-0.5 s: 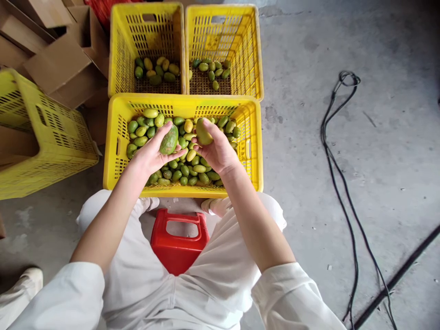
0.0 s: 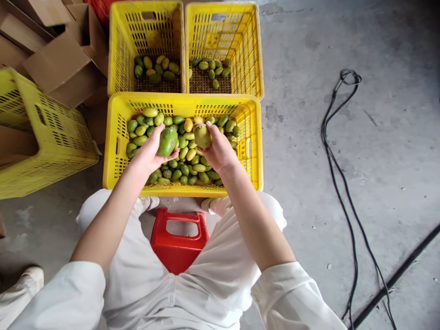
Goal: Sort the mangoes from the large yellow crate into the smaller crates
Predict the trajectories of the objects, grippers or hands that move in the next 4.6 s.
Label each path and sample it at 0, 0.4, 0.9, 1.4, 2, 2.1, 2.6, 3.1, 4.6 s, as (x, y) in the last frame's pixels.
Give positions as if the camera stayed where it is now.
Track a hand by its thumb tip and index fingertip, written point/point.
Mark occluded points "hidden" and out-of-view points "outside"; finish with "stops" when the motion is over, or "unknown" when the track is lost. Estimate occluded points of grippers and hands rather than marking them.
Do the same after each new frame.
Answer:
large green mango: (168, 141) (169, 140) (174, 140) (170, 138) (168, 134) (167, 133) (166, 136) (172, 132) (162, 138)
yellow-green mango: (202, 136) (204, 135) (200, 135) (202, 135) (205, 133) (208, 133) (207, 130) (205, 125) (201, 137)
left hand: (164, 118)/(172, 129) (168, 115)/(174, 130) (182, 126)/(177, 131) (170, 120)/(172, 127) (164, 118)/(163, 125) (163, 117)/(164, 124) (162, 116)/(170, 126) (165, 116)/(166, 124) (159, 127)/(159, 126)
right hand: (206, 111)/(196, 123) (198, 110)/(198, 124) (196, 116)/(195, 127) (206, 115)/(196, 124) (206, 121)/(204, 120) (210, 118)/(205, 122) (205, 114)/(205, 120) (211, 107)/(201, 121) (202, 119)/(202, 126)

